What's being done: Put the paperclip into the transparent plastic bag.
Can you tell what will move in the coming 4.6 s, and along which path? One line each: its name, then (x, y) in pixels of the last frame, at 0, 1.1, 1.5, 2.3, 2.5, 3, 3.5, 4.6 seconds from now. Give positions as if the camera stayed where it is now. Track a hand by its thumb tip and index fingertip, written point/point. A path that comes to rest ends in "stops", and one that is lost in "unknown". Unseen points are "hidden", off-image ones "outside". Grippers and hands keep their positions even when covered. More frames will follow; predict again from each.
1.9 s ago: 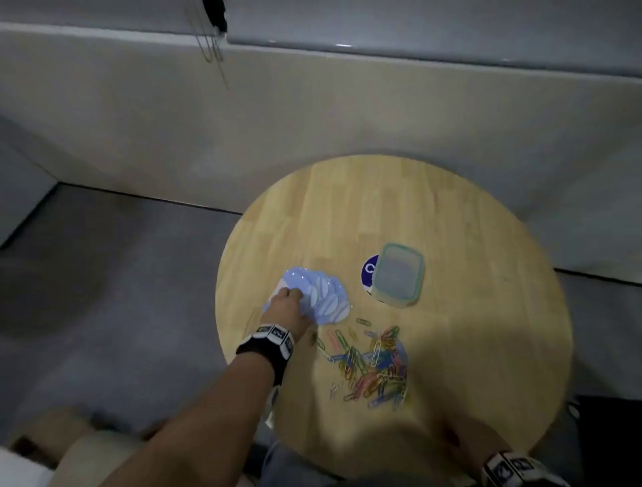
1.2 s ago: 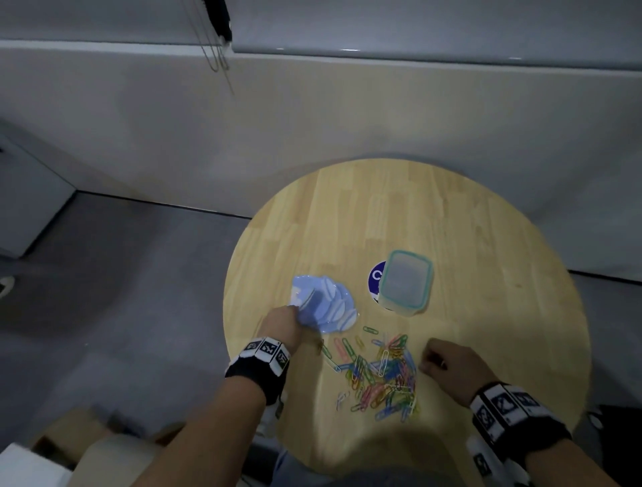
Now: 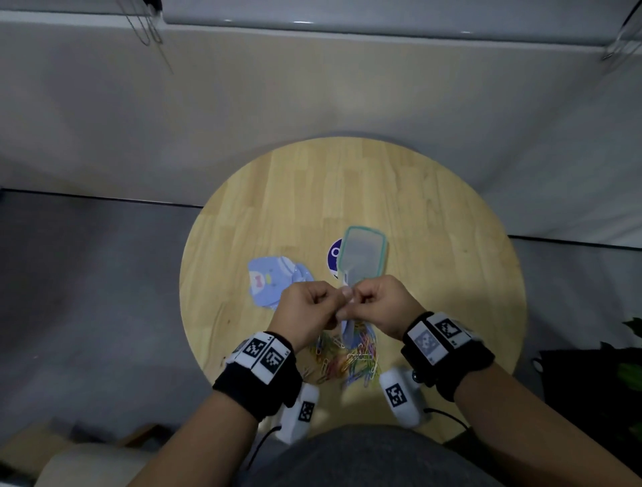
small transparent blue plastic bag: (347, 306) (345, 297) (349, 275) (328, 322) (325, 331) (332, 339) (361, 319) (327, 327)
bunch of colorful paperclips: (346, 356) (346, 356) (346, 356) (346, 356) (350, 346) (363, 334) (368, 313) (356, 344)
left hand: (349, 290)/(340, 311) (331, 299)/(328, 277) (362, 300)/(360, 262) (335, 343)/(323, 296) (333, 353)/(317, 304) (339, 359)/(328, 312) (371, 342)/(354, 289) (332, 347)/(319, 303)
right hand: (338, 314)/(361, 317) (364, 315)/(337, 302) (368, 296)/(348, 292) (367, 370)/(351, 327) (368, 357)/(352, 332) (373, 335)/(369, 328) (365, 315)/(362, 316) (376, 340)/(372, 336)

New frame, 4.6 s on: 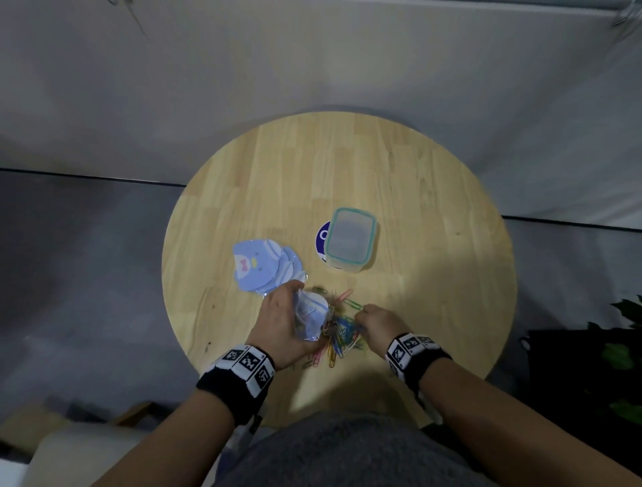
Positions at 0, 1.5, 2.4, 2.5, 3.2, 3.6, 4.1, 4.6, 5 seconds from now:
small transparent blue plastic bag: (311, 314) (319, 306) (330, 310) (333, 309) (334, 300) (338, 298) (306, 307) (306, 315) (310, 314)
bunch of colorful paperclips: (343, 329) (346, 329) (359, 294) (356, 300) (333, 294) (333, 315) (334, 334) stops
left hand: (316, 334)/(303, 289) (328, 327)/(306, 279) (332, 329)/(324, 283) (336, 329)/(327, 283) (349, 319)/(330, 279) (356, 325)/(329, 273) (315, 326)/(292, 282) (314, 338)/(294, 290) (316, 336)/(297, 289)
right hand: (364, 325)/(360, 321) (356, 357)/(354, 301) (364, 314)/(364, 309) (365, 316)/(363, 313) (339, 288)/(332, 292) (372, 334)/(334, 320) (373, 357)/(361, 298) (359, 330)/(352, 309) (364, 329)/(358, 323)

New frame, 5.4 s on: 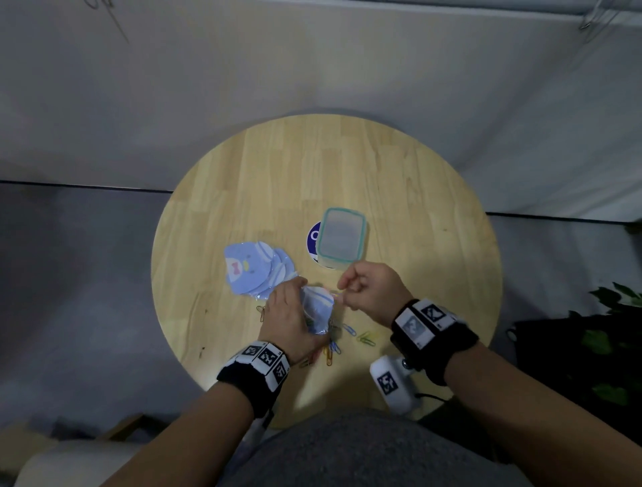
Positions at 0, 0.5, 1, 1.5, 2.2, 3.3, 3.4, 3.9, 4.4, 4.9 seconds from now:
small transparent blue plastic bag: (317, 308) (304, 312) (284, 319) (295, 321) (326, 296) (289, 316) (280, 323) (278, 324) (284, 324) (312, 312)
bunch of colorful paperclips: (336, 293) (328, 338) (320, 323) (340, 320) (336, 279) (312, 331) (312, 331) (307, 335) (314, 331) (321, 287)
left hand: (323, 328)/(303, 284) (310, 331)/(289, 290) (294, 341)/(268, 295) (305, 342)/(280, 298) (340, 310)/(313, 270) (302, 336)/(271, 291) (293, 345)/(264, 299) (287, 347)/(262, 302) (295, 348)/(269, 301) (324, 329)/(299, 286)
right hand: (340, 298)/(344, 291) (384, 335)/(376, 321) (315, 338)/(334, 314) (337, 323)/(350, 325) (331, 283)/(340, 285) (340, 319)/(335, 301) (331, 351)/(319, 303) (328, 331)/(313, 316) (334, 327)/(329, 320) (318, 297)/(326, 290)

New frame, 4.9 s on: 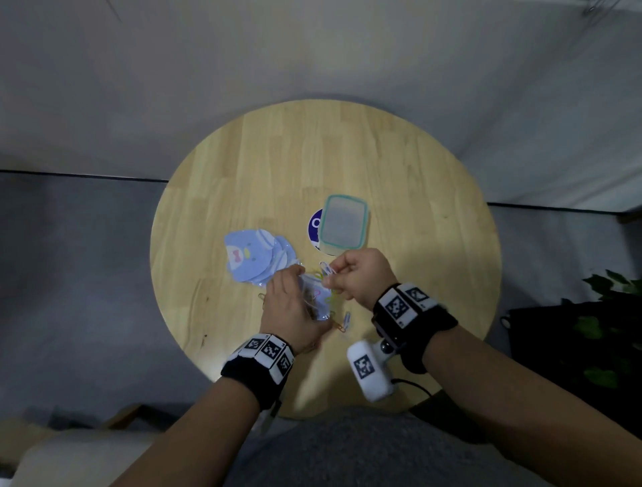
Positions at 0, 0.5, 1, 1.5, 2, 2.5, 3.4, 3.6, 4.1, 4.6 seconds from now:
small transparent blue plastic bag: (316, 297) (311, 302) (289, 314) (293, 312) (298, 313) (309, 305) (320, 284) (324, 290) (325, 284) (331, 282)
bunch of colorful paperclips: (327, 271) (328, 322) (328, 322) (317, 319) (323, 320) (350, 313) (323, 297) (319, 297) (321, 292) (327, 288)
left hand: (328, 314)/(302, 272) (322, 323)/(296, 276) (300, 336)/(273, 291) (306, 332)/(277, 290) (312, 333)/(283, 288) (320, 325)/(294, 281) (353, 317)/(295, 254) (338, 311)/(295, 261) (352, 311)/(307, 252) (362, 316)/(310, 244)
right hand: (323, 282)/(331, 275) (368, 284)/(359, 271) (354, 332)/(338, 304) (331, 327)/(323, 305) (346, 325)/(334, 318) (353, 317)/(348, 310) (333, 290)/(336, 295) (338, 289)/(340, 292) (343, 286)/(340, 287) (348, 281)/(345, 283)

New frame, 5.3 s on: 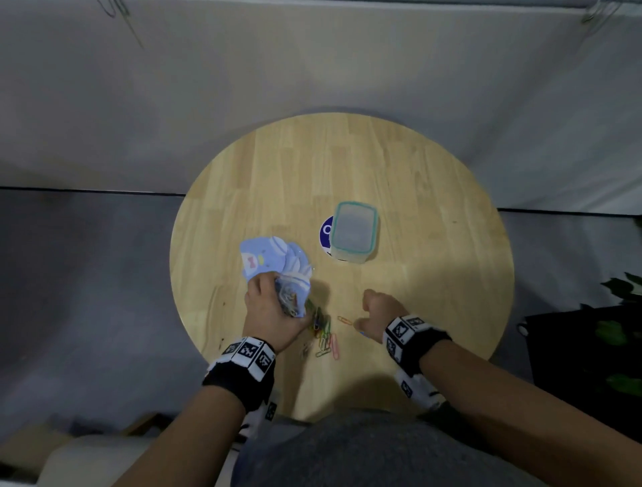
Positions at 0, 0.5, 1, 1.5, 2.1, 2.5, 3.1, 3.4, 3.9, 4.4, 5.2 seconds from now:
small transparent blue plastic bag: (292, 294) (285, 311) (295, 313) (289, 316) (316, 307) (326, 301) (300, 304) (286, 309) (283, 314) (281, 309) (331, 305)
bunch of colorful paperclips: (324, 331) (317, 320) (330, 322) (316, 319) (325, 289) (322, 301) (317, 320) (317, 320) (314, 315) (314, 318) (350, 288)
left hand: (309, 315)/(280, 286) (298, 335)/(273, 307) (306, 337)/(283, 306) (304, 339)/(276, 308) (330, 325)/(304, 299) (338, 312)/(313, 291) (315, 321)/(287, 299) (302, 329)/(272, 305) (297, 338)/(269, 308) (293, 334)/(266, 304) (342, 325)/(320, 296)
right hand: (356, 322)/(367, 309) (339, 333)/(335, 319) (355, 321)/(347, 324) (332, 331)/(330, 323) (334, 302)/(336, 302) (341, 288)/(343, 288) (342, 310)/(351, 304) (340, 345)/(345, 324) (341, 326)/(328, 314) (337, 326)/(327, 322) (353, 295)/(354, 289)

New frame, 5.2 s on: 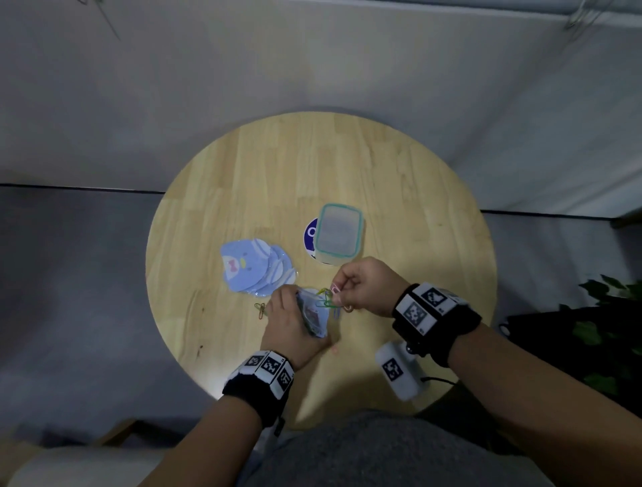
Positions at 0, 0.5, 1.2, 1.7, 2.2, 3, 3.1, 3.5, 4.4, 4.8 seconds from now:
small transparent blue plastic bag: (314, 311) (323, 305) (316, 297) (268, 315) (261, 315) (267, 317) (270, 316) (283, 318) (239, 311) (233, 321)
bunch of colorful paperclips: (331, 298) (323, 297) (313, 327) (309, 340) (301, 337) (314, 347) (315, 348) (324, 298) (238, 314) (233, 323)
left hand: (325, 332)/(302, 302) (332, 324)/(312, 290) (331, 316)/(302, 278) (281, 337)/(254, 307) (277, 339)/(246, 307) (279, 343)/(252, 310) (282, 343)/(255, 311) (294, 342)/(269, 314) (255, 331)/(225, 305) (247, 344)/(219, 315)
right hand: (336, 302)/(337, 296) (329, 294)/(330, 297) (337, 299)/(314, 298) (331, 340)/(333, 332) (325, 338)/(299, 328) (319, 344)/(316, 330) (325, 345)/(317, 333) (315, 307)/(325, 307) (299, 322)/(269, 309) (304, 336)/(277, 317)

